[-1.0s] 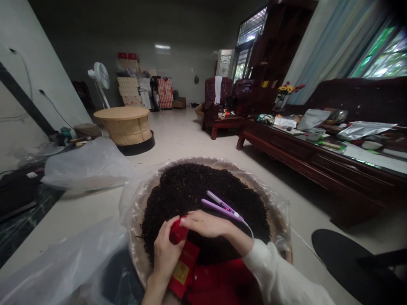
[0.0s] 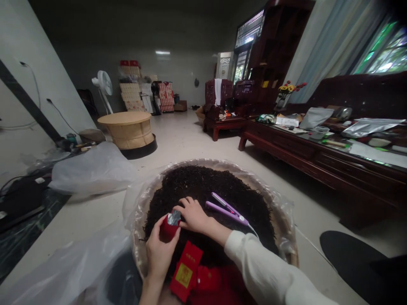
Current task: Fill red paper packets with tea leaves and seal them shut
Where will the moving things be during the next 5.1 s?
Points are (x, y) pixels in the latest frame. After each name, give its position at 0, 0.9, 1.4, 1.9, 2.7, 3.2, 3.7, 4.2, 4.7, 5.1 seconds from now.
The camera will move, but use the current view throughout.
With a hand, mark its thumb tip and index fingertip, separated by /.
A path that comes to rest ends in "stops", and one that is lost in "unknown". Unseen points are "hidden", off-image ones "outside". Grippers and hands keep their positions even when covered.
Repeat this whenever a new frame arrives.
red paper packet with gold label: (169, 227) (186, 209) (185, 206) (184, 209) (179, 212) (176, 211) (179, 210) (183, 209) (190, 210) (193, 217)
left hand: (176, 227)/(166, 216) (188, 213)/(182, 200) (187, 210)/(181, 198) (187, 211)/(180, 200) (186, 212)/(175, 203) (184, 212)/(171, 203) (185, 212)/(174, 202) (187, 210)/(177, 200) (194, 219)/(188, 207) (201, 215)/(197, 208)
right hand: (177, 224)/(175, 209) (209, 172)/(198, 178) (196, 183)/(183, 184) (189, 204)/(184, 191) (191, 190)/(186, 186) (194, 215)/(188, 208) (193, 197)/(186, 190) (188, 198)/(178, 194) (196, 194)/(187, 192) (193, 200)/(189, 197)

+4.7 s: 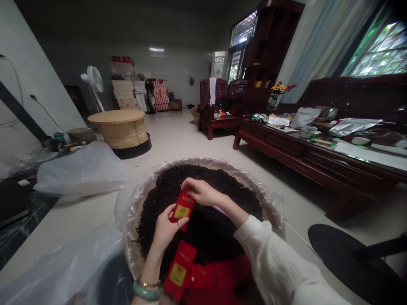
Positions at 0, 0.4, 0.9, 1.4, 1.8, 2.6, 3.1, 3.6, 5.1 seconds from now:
red paper packet with gold label: (183, 209) (187, 217) (185, 210) (186, 209) (180, 209) (181, 209) (182, 208) (183, 209) (194, 227)
left hand: (188, 218)/(181, 206) (194, 215)/(191, 207) (191, 212)/(186, 204) (186, 208)/(182, 196) (178, 205)/(178, 204) (177, 212)/(177, 210) (177, 210)/(178, 197) (178, 204)/(178, 195) (205, 226)/(200, 220)
right hand: (190, 193)/(181, 192) (186, 199)/(182, 197) (186, 198)/(184, 193) (192, 197)/(185, 198) (195, 189)/(184, 186) (183, 210)/(183, 202) (182, 208)/(179, 200) (183, 200)/(176, 194) (176, 201)/(188, 201)

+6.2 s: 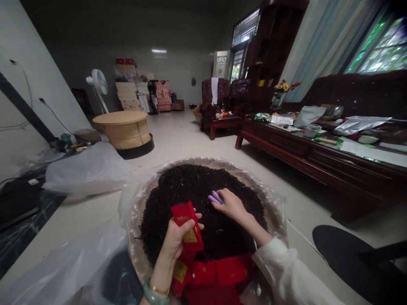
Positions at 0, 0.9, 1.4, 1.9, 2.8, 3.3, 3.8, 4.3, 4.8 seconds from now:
red paper packet with gold label: (188, 227) (188, 226) (194, 227) (199, 235) stops
purple clamp heat sealer: (216, 198) (204, 209) (199, 208) (193, 210) (195, 205) stops
left hand: (195, 219)/(194, 210) (197, 217)/(193, 210) (206, 222)/(203, 215) (209, 225)/(205, 222) (186, 207)/(210, 223) (184, 206)/(207, 220) (189, 203)/(194, 200) stops
right hand: (214, 203)/(216, 197) (196, 223)/(198, 210) (195, 227)/(190, 204) (187, 223)/(197, 219) (189, 214)/(195, 213) (189, 206)/(198, 211) (190, 209)/(186, 205) stops

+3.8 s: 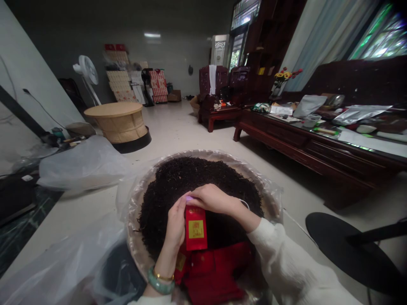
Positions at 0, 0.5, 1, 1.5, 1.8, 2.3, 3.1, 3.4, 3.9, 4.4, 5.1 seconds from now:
red paper packet with gold label: (196, 227) (197, 228) (196, 227) (194, 230) (201, 252) (198, 235) (113, 246) hidden hidden hidden hidden
red paper packet with gold label: (181, 263) (181, 263) (181, 263) (181, 263) (181, 263) (181, 263) (181, 263) (181, 263) (184, 248) (187, 223) (182, 225)
purple clamp heat sealer: (191, 200) (192, 200) (191, 199) (191, 193) (202, 185) (211, 191) stops
left hand: (186, 197)/(191, 193) (185, 198)/(192, 196) (186, 197)/(191, 195) (189, 197)/(193, 195) (191, 197)/(190, 195) (198, 208)/(198, 206) (181, 201)/(187, 198) (181, 199)/(183, 196) (180, 200)/(183, 198) (190, 210)/(185, 199) (186, 208)/(185, 213)
right hand: (186, 202)/(183, 198) (187, 203)/(184, 200) (186, 202)/(186, 200) (187, 194)/(189, 189) (199, 186)/(203, 181) (201, 222)/(203, 223) (183, 196)/(175, 197) (194, 238)/(195, 236) (191, 222)/(189, 224) (189, 205)/(183, 196) (187, 216)/(194, 218)

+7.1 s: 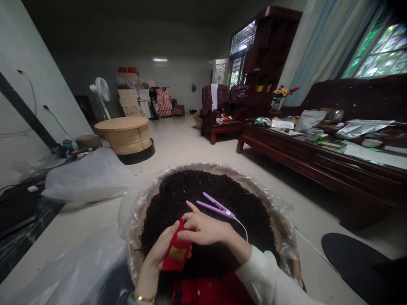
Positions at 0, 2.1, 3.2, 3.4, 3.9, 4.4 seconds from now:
red paper packet with gold label: (177, 248) (177, 240) (193, 216) stops
left hand: (181, 221)/(190, 231) (174, 216)/(184, 219) (191, 201)/(190, 196) (190, 201)/(189, 197) stops
right hand: (178, 236)/(195, 244) (190, 191)/(191, 193) (195, 177)/(185, 189) (195, 193)/(183, 193) (194, 200)/(188, 199) (189, 211)/(191, 202)

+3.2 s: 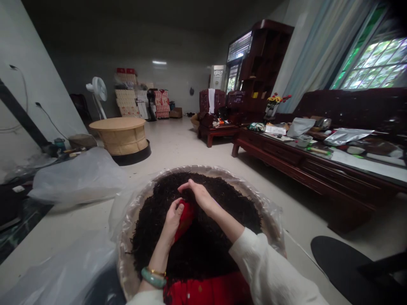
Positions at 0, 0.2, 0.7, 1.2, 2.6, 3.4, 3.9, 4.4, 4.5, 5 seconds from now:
red paper packet with gold label: (185, 218) (184, 219) (183, 220) (183, 219) (179, 219) (171, 218) (183, 219) (183, 216) stops
left hand: (184, 203)/(183, 198) (183, 203)/(182, 199) (182, 206)/(182, 198) (181, 205)/(181, 198) (180, 209)/(177, 199) (167, 208)/(165, 197) (182, 218)/(184, 200) (188, 214)/(182, 205) stops
right hand: (188, 178)/(178, 191) (188, 195)/(176, 194) (187, 201)/(181, 200) (182, 213)/(183, 203) (184, 205)/(184, 205) (188, 226)/(180, 212) (192, 199)/(189, 195) (181, 193)/(179, 186) (180, 194)/(178, 188) (179, 210)/(183, 210)

